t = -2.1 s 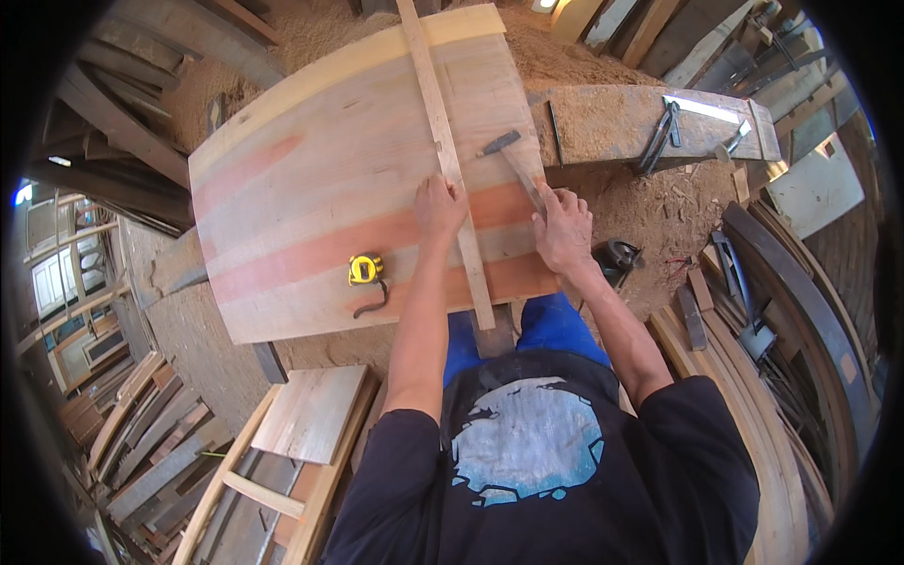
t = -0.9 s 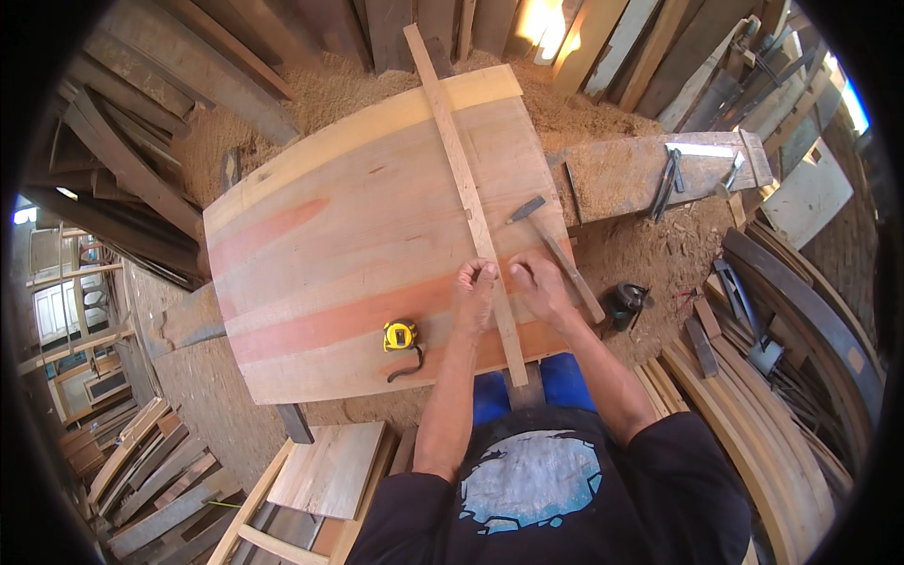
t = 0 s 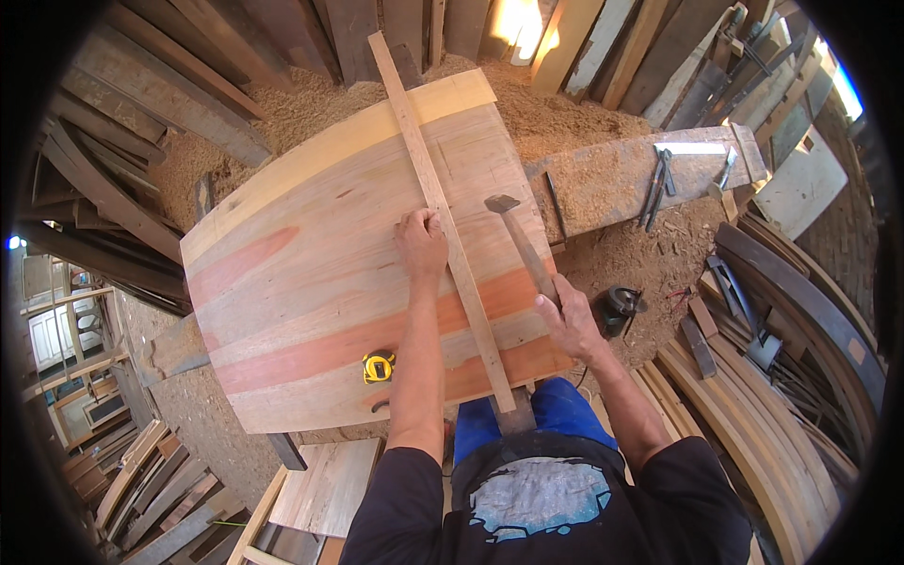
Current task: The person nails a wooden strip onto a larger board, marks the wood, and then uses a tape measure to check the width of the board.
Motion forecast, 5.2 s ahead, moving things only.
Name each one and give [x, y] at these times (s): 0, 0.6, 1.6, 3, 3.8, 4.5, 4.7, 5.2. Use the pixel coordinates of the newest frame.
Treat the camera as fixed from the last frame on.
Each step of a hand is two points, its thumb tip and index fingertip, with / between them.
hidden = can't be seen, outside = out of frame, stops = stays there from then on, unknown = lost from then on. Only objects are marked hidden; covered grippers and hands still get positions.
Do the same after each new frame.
wooden-handled hammer: [525, 251] [472, 235] [474, 231] [469, 222] [493, 210] [596, 216] stops
black metal pincers: [654, 192] [654, 192] [654, 192] [654, 192] [654, 192] [654, 192] [675, 186] [484, 243]
left hand: [435, 217]/[431, 215] [439, 220]/[435, 217] [467, 249]/[444, 231] [468, 247]/[446, 229] [471, 253]/[444, 237] [460, 260]/[432, 244] [465, 257]/[436, 241] [473, 255]/[445, 240]
right hand: [538, 299]/[546, 286] [505, 276]/[491, 233] [508, 270]/[498, 227] [510, 260]/[498, 214] [532, 232]/[530, 216] [643, 211]/[660, 199] [659, 215]/[664, 207] [536, 261]/[532, 256]

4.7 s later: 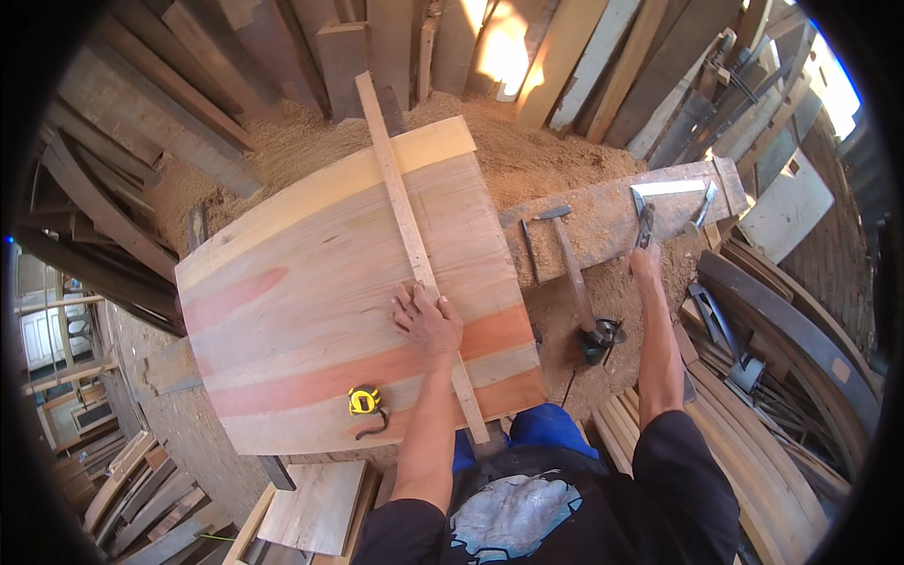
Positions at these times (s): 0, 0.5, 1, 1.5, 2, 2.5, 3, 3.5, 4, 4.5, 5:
wooden-handled hammer: [571, 263] [571, 263] [571, 263] [571, 263] [571, 263] [571, 263] [571, 263] [571, 263] [560, 245] [459, 200] [407, 197]
black metal pincers: [646, 227] [461, 298] [428, 296] [432, 291] [441, 301] [432, 291] [458, 306] [594, 208] [586, 225] stops
left hand: [440, 301]/[413, 286] [448, 299]/[421, 285] [454, 299]/[428, 282] [456, 302]/[428, 284] [454, 302]/[429, 283] [454, 300]/[431, 283] [454, 300]/[424, 286] [449, 300]/[417, 282] [418, 237]/[391, 217] [415, 238]/[395, 215] [419, 238]/[400, 214]
right hand: [631, 253]/[636, 244] [503, 311]/[498, 307] [446, 287]/[453, 293] [448, 289]/[446, 294] [464, 309]/[460, 306] [444, 284]/[444, 290] [494, 335]/[490, 327] [589, 239]/[595, 230] [561, 280]/[572, 254] [486, 244]/[485, 206] [446, 237]/[427, 200]

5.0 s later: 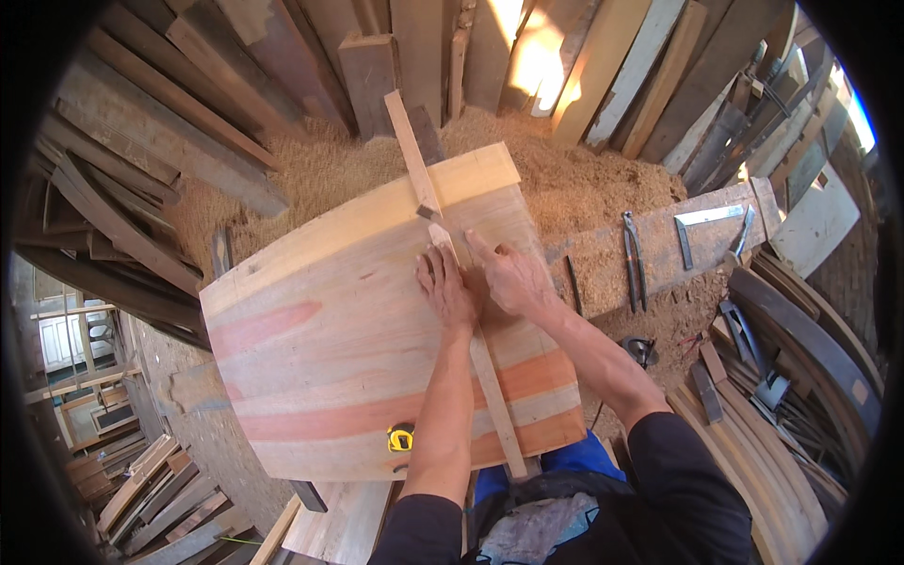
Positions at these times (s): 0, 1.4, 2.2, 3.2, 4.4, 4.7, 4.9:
wooden-handled hammer: [456, 237] [462, 203] [459, 234] [564, 447] [540, 462] [517, 458] [537, 471]
left hand: [463, 269]/[443, 244] [460, 268]/[444, 244] [463, 268]/[442, 246] [478, 303]/[443, 271] [477, 327]/[445, 304] stops
right hand: [494, 274]/[474, 234] [485, 240]/[476, 200] [488, 265]/[480, 229] [560, 464]/[573, 444] [539, 484]/[545, 462] [524, 478]/[533, 458] [530, 493]/[545, 475]

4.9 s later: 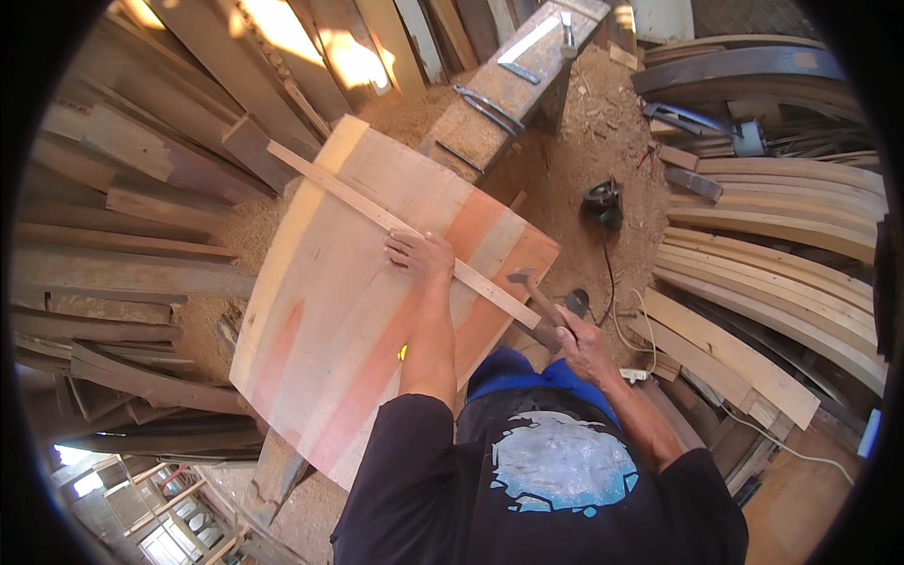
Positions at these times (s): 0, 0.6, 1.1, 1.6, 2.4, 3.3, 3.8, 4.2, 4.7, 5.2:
wooden-handled hammer: [541, 301] [492, 322] [482, 325] [491, 336] stops
left hand: [430, 235]/[393, 234] [428, 249]/[396, 232] [404, 232]/[378, 222] [401, 223]/[376, 213] [418, 234]/[395, 215] [529, 267]/[515, 241] [588, 365]/[591, 349] [587, 352]/[577, 337] [640, 379]/[641, 365] [676, 375]/[674, 368]
right hand: [559, 332]/[558, 305] [519, 350]/[522, 333] [490, 352]/[496, 333] [586, 396]/[585, 395] [580, 427]/[577, 428] [689, 498]/[688, 496] [720, 484]/[721, 482] [719, 483]/[719, 482] [743, 456]/[745, 451] [712, 377]/[709, 375]

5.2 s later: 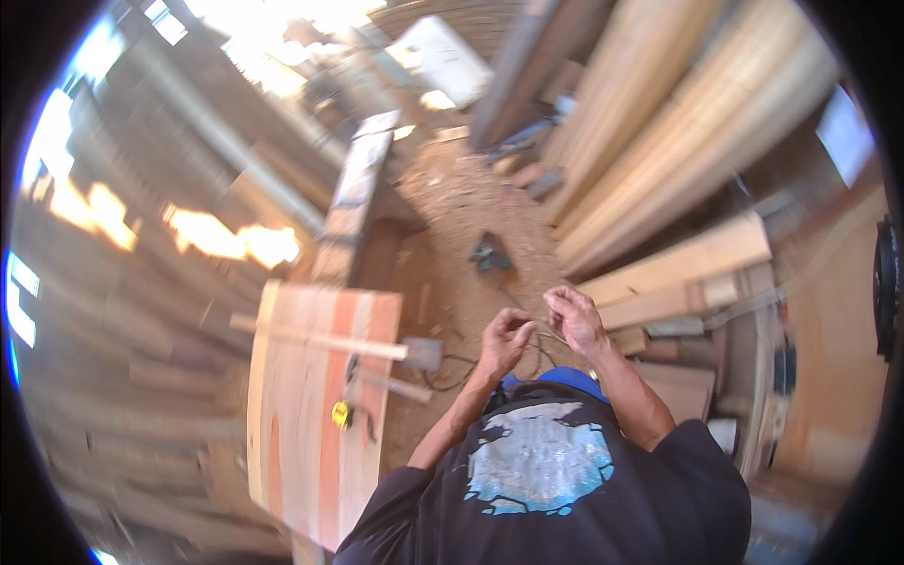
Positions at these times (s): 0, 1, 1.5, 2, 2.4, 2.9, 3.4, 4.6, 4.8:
wooden-handled hammer: [386, 381] [381, 373] [330, 336] [331, 300] [296, 311] [288, 324] [285, 318] [292, 323] [291, 324]
left hand: [532, 324]/[528, 321] [353, 386]/[349, 383] [323, 370]/[325, 373] [302, 343]/[303, 345] [306, 342]/[305, 344] [307, 341]/[305, 342] [328, 333]/[310, 345] stops
right hand: [552, 299]/[550, 300] [418, 397]/[393, 379] [368, 343]/[356, 338] [361, 311]/[355, 303] [329, 313]/[311, 302] [323, 320]/[304, 313] [319, 316]/[301, 305] [329, 316]/[311, 308] [325, 317]/[312, 309]

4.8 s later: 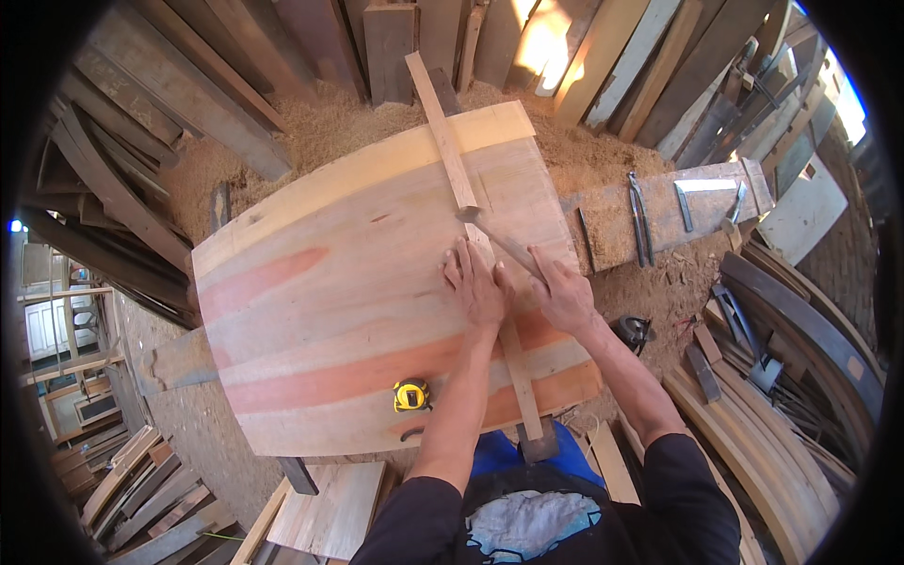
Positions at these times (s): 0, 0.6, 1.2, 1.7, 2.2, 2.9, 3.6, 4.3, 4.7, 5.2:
wooden-handled hammer: [504, 243] [601, 215] [674, 232] [672, 258] stops
yellow tape measure: [410, 395] [410, 395] [410, 395] [410, 395] [410, 395] [410, 395] [418, 401] [467, 480] [459, 477] [452, 473]
left hand: [498, 266]/[468, 242] [496, 262]/[457, 240] [484, 248]/[452, 226] [481, 242]/[449, 221] [477, 255]/[446, 227] [525, 336]/[489, 285] [431, 390]/[428, 351] [475, 405]/[492, 403] [469, 415]/[477, 401] [458, 418]/[467, 409]
right hand: [534, 277]/[535, 242] [602, 265]/[612, 237] [660, 273]/[677, 255] [645, 320]/[657, 305] [585, 396]/[591, 382] [563, 465]/[558, 471] [586, 423]/[581, 427] [468, 446]/[475, 409] [465, 438]/[471, 405] [456, 442]/[471, 407]

